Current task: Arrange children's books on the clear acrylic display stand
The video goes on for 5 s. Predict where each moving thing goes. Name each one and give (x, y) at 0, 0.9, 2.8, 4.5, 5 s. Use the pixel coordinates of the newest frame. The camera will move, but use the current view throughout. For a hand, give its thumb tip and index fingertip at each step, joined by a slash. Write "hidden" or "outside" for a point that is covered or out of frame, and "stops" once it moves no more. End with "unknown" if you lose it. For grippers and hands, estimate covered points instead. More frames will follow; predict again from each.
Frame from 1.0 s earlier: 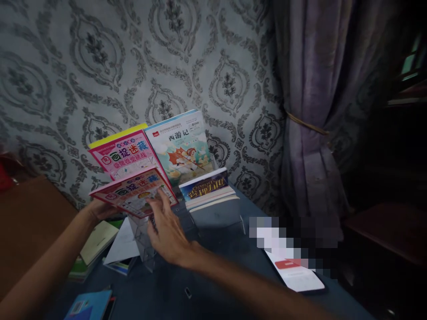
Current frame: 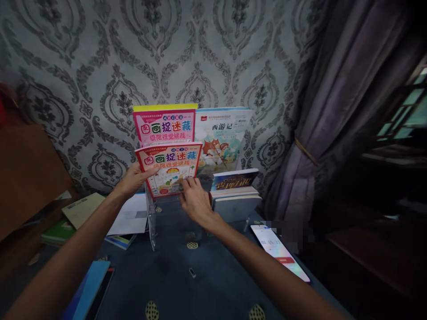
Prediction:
red hidden-picture activity book: (170, 169) (169, 165) (168, 180) stops
dark blue booklet with white lettering: (72, 305) (72, 305) (72, 305) outside outside
left hand: (163, 168)/(166, 161) (153, 168)/(141, 155) outside unknown
right hand: (183, 193)/(179, 184) (183, 191)/(179, 185) (163, 224)/(153, 220) outside outside

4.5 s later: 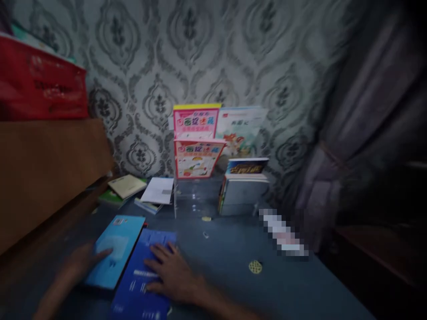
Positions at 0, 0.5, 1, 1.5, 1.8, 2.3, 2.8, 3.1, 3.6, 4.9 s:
light blue book with a girl on the cover: hidden hidden (120, 233) (139, 206) (143, 196) (167, 255) (165, 264) stops
dark blue booklet with white lettering: (147, 276) (155, 254) (158, 268) stops
right hand: (143, 294)/(142, 262) (145, 282)/(143, 247) (142, 249)/(134, 233) (144, 218)/(141, 216) (152, 208)/(151, 208) (171, 232)/(177, 240) (164, 243)/(158, 233) (160, 240)/(167, 221) (173, 237)/(178, 221) (181, 264)/(175, 243)

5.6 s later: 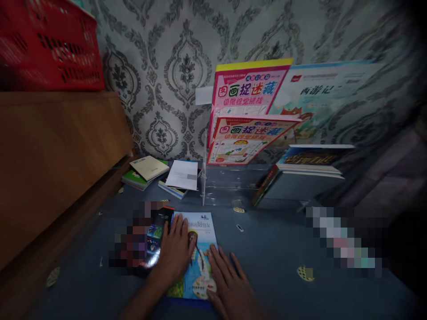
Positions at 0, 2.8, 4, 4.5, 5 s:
light blue book with a girl on the cover: (193, 255) (190, 219) (254, 141) (272, 144) (301, 145)
left hand: (190, 235)/(187, 220) (173, 194)/(174, 190) (239, 147)/(231, 157) (254, 147)/(252, 155) (274, 149)/(272, 158)
right hand: (211, 285)/(204, 255) (224, 207)/(217, 205) (283, 141)/(270, 136) (304, 143)/(296, 140) (334, 146)/(333, 146)

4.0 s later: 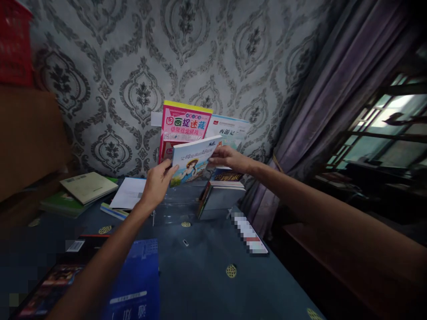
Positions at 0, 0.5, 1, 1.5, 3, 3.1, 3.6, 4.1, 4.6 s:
light blue book with a girl on the cover: (193, 162) (206, 164) (223, 166) (224, 169) hidden hidden (223, 168) stops
left hand: (179, 166)/(174, 174) (192, 167)/(192, 173) (206, 168)/(205, 175) (208, 179)/(207, 186) (205, 196)/(208, 195) (205, 197)/(208, 196) (205, 195)/(208, 178) (186, 188)/(195, 180) (168, 193)/(175, 192)
right hand: (208, 163)/(202, 159) (222, 165)/(218, 163) (237, 168)/(237, 168) (241, 169)/(238, 172) unknown

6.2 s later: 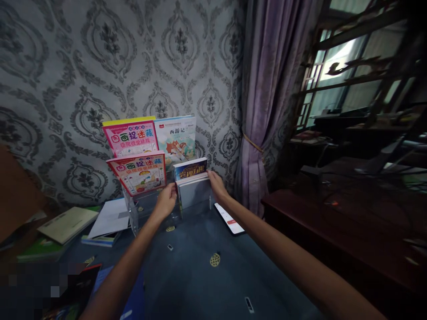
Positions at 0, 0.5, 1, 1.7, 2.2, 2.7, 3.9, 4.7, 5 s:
black book with colorful pictures: (67, 295) (67, 295) (67, 295) (67, 295) outside outside outside stops

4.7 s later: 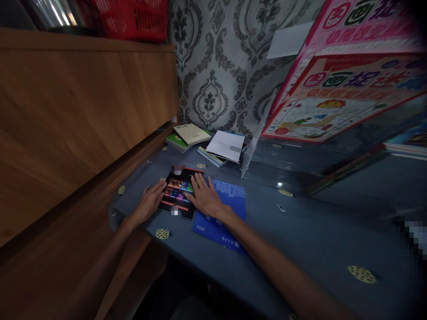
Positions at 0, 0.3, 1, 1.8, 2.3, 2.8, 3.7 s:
black book with colorful pictures: (179, 191) (179, 191) (179, 191) (179, 189) (185, 179) (201, 214) (204, 215)
left hand: (162, 193)/(168, 184) (162, 193)/(168, 185) (192, 187)/(200, 181) (179, 177)/(171, 178) (194, 167)/(190, 163) (198, 232)/(211, 226) (187, 198)/(192, 189)
right hand: (185, 193)/(191, 179) (159, 231)/(162, 204) (177, 247)/(179, 213) (177, 249)/(179, 214) (178, 252)/(179, 216) (198, 296)/(183, 283) (196, 220)/(198, 201)

